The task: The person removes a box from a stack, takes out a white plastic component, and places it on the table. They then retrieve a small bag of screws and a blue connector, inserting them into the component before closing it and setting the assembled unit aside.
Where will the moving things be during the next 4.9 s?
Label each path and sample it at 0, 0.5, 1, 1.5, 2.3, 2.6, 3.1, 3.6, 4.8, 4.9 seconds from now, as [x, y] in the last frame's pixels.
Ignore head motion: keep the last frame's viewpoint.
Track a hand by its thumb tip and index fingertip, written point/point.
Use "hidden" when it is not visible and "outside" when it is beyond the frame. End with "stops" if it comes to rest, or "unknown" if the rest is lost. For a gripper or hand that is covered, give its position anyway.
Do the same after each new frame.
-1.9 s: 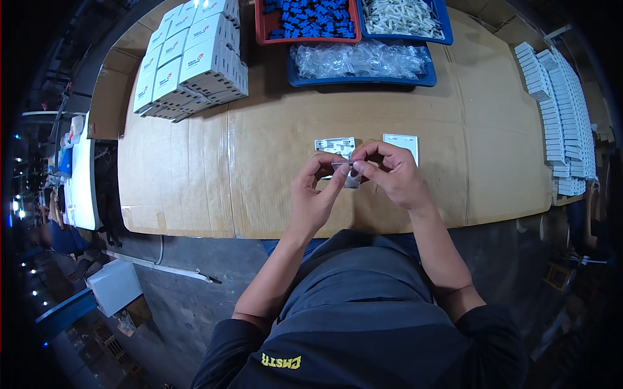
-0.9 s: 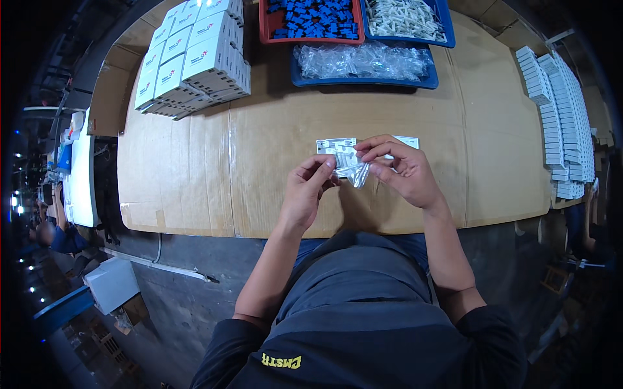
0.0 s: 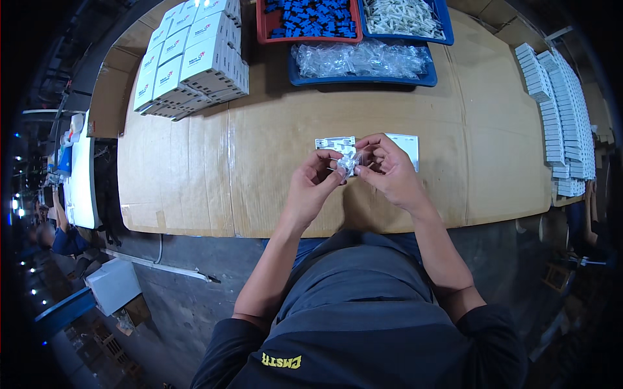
small clear bag of screws: [349, 163] [351, 165] [352, 161] [346, 162] [342, 162] [340, 164] [338, 166] [340, 162] stops
left hand: [341, 171]/[340, 156] [341, 172]/[339, 158] [343, 173]/[341, 155] [343, 172]/[338, 154] [340, 174]/[336, 161] [336, 168]/[335, 157] [320, 157]/[326, 156] [336, 169]/[334, 157] [330, 157]/[331, 147] [328, 160]/[329, 149]
right hand: [356, 171]/[356, 147] [355, 175]/[352, 150] [356, 167]/[355, 149] [354, 167]/[353, 144] [354, 167]/[344, 148] [357, 166]/[345, 152] [355, 170]/[343, 153] [357, 170]/[348, 149] [356, 152]/[353, 146] [355, 155]/[351, 149]

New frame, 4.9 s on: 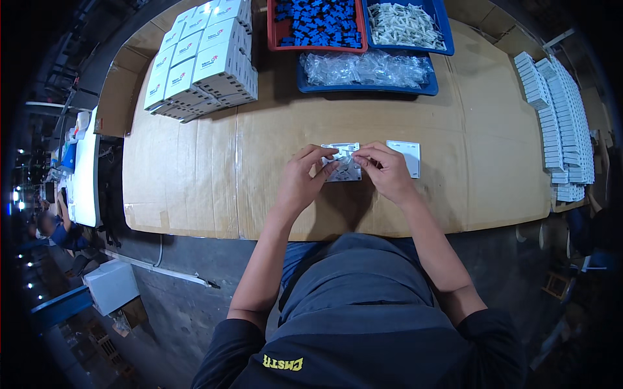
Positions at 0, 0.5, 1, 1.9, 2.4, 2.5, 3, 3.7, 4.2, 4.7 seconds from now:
left hand: [333, 164]/[334, 154] [330, 170]/[330, 163] [332, 194]/[335, 175] [336, 191]/[342, 173] [341, 191]/[337, 165] [344, 191]/[332, 155] [343, 192]/[329, 148] [345, 191]/[334, 156] [345, 190]/[333, 153] [344, 189]/[331, 151]
right hand: [358, 160]/[355, 155] [352, 167]/[354, 163] [360, 174]/[361, 172] [366, 173]/[362, 168] [384, 157]/[383, 154] [385, 140]/[383, 135] [343, 15]/[339, 10] outside outside outside

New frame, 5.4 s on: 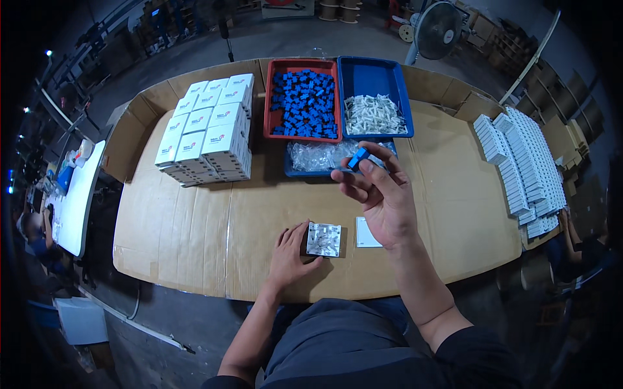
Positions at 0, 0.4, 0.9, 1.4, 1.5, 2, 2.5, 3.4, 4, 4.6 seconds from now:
small clear bag of screws: [323, 241] [323, 241] [323, 241] [323, 241] [323, 241] [323, 241] [323, 241] [318, 241] [330, 261] [330, 257]
white plastic box base: [323, 239] [323, 239] [323, 239] [323, 239] [323, 239] [323, 239] [323, 239] [318, 240] [332, 264] [332, 260]
white square box lid: [367, 232] [367, 232] [367, 232] [367, 232] [367, 232] [367, 232] [367, 232] [375, 231] [355, 230] [335, 240]
blue connector: [357, 159] [350, 200] [346, 217] [317, 225] [318, 227] [315, 227] [314, 226] [315, 226] [349, 272] [349, 268]
left hand: [320, 258]/[307, 221] [320, 256]/[309, 222] [321, 256]/[308, 220] [321, 257]/[307, 219] [321, 257]/[309, 220] [321, 257]/[308, 220] [319, 258]/[308, 222] [329, 258]/[298, 229] [306, 247]/[341, 241] [303, 244]/[339, 241]
right hand: [368, 166]/[362, 146] [353, 206]/[349, 190] [350, 224]/[346, 211] [321, 232]/[320, 221] [322, 233]/[320, 221] [321, 236]/[318, 226] [341, 246]/[340, 219] [379, 233]/[385, 218] [374, 219]/[347, 211] [347, 240]/[329, 229]

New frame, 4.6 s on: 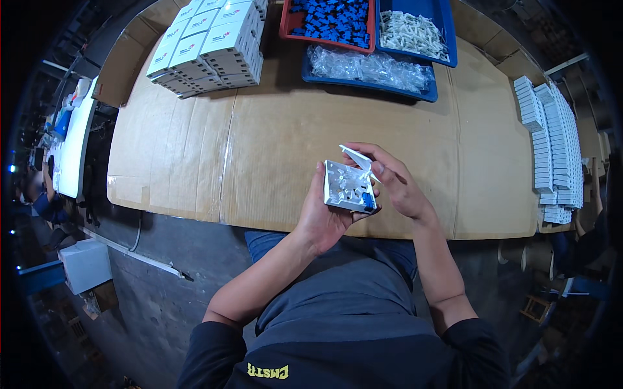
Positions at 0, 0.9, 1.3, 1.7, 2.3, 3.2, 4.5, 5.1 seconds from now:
white plastic box base: [349, 188] [348, 190] [349, 194] [351, 195] [352, 197] [339, 200] [382, 171] [369, 195]
white square box lid: [359, 161] [346, 180] hidden hidden hidden [343, 202] [388, 178] [373, 200]
left hand: [316, 163]/[360, 166] [327, 166]/[359, 168] [329, 172]/[359, 173] [332, 172]/[361, 175] [334, 175]/[362, 176] [325, 170]/[353, 174] [356, 201]/[348, 158] [355, 217]/[355, 189]
right hand: [374, 164]/[350, 148] [351, 174]/[337, 167] [350, 177]/[337, 173] [352, 179]/[340, 173] [358, 184]/[343, 177] [347, 218]/[341, 177] [385, 195]/[397, 164] [372, 218]/[380, 184]

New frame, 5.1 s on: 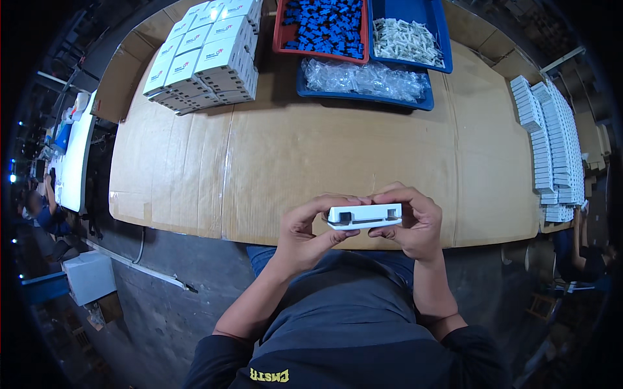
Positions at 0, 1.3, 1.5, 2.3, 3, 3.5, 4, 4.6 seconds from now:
white plastic box base: [365, 213] [350, 215] [348, 208] [348, 208] [356, 219] [358, 218] [350, 192] [341, 199]
white square box lid: [365, 225] [352, 224] [351, 216] [350, 217] [357, 228] [358, 228] [348, 206] [346, 212]
left hand: [352, 234]/[351, 207] [355, 233]/[345, 178] [354, 226]/[346, 187] [348, 231]/[341, 202] [343, 233]/[343, 211] [346, 232]/[345, 208] [335, 206]/[329, 186] [345, 215]/[339, 192]
right hand: [369, 234]/[376, 201] [359, 229]/[359, 197] [366, 214]/[366, 190] [364, 222]/[368, 190] [362, 236]/[367, 211] [364, 231]/[368, 207] [358, 215]/[363, 189] [358, 211]/[358, 186]

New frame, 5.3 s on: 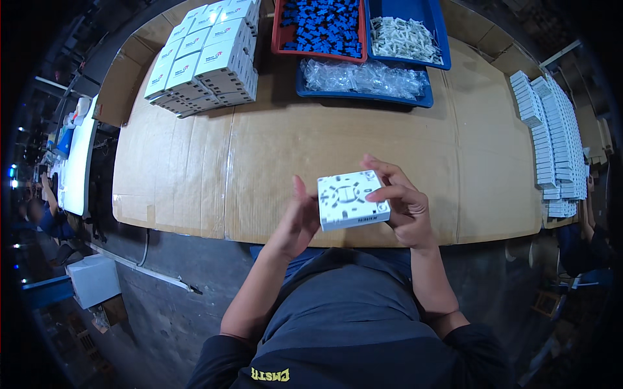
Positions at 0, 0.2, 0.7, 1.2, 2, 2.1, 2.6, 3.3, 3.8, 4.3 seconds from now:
white plastic box base: [351, 199] [339, 191] [344, 190] [400, 165] [432, 183] [441, 185] [512, 154] [549, 104] [546, 97] [542, 96]
white square box lid: [355, 225] [362, 213] [378, 186] [391, 162] [426, 181] [436, 182] [511, 150] [550, 101] [546, 95] [541, 93]
left hand: [304, 182]/[337, 182] [323, 192]/[337, 191] [335, 193]/[337, 185] [364, 224]/[346, 172] [347, 212]/[338, 179] [348, 216]/[341, 184] [370, 216]/[370, 186] [451, 217]/[457, 187] [453, 222]/[454, 193] [455, 221]/[455, 194]
right hand: [366, 213]/[366, 197] [367, 203]/[361, 172] [355, 192]/[358, 188] [374, 180]/[407, 149] [418, 196]/[442, 162] [430, 192]/[452, 166] [498, 157]/[523, 153] [544, 102]/[558, 114] [537, 90]/[551, 101] [535, 97]/[544, 99]

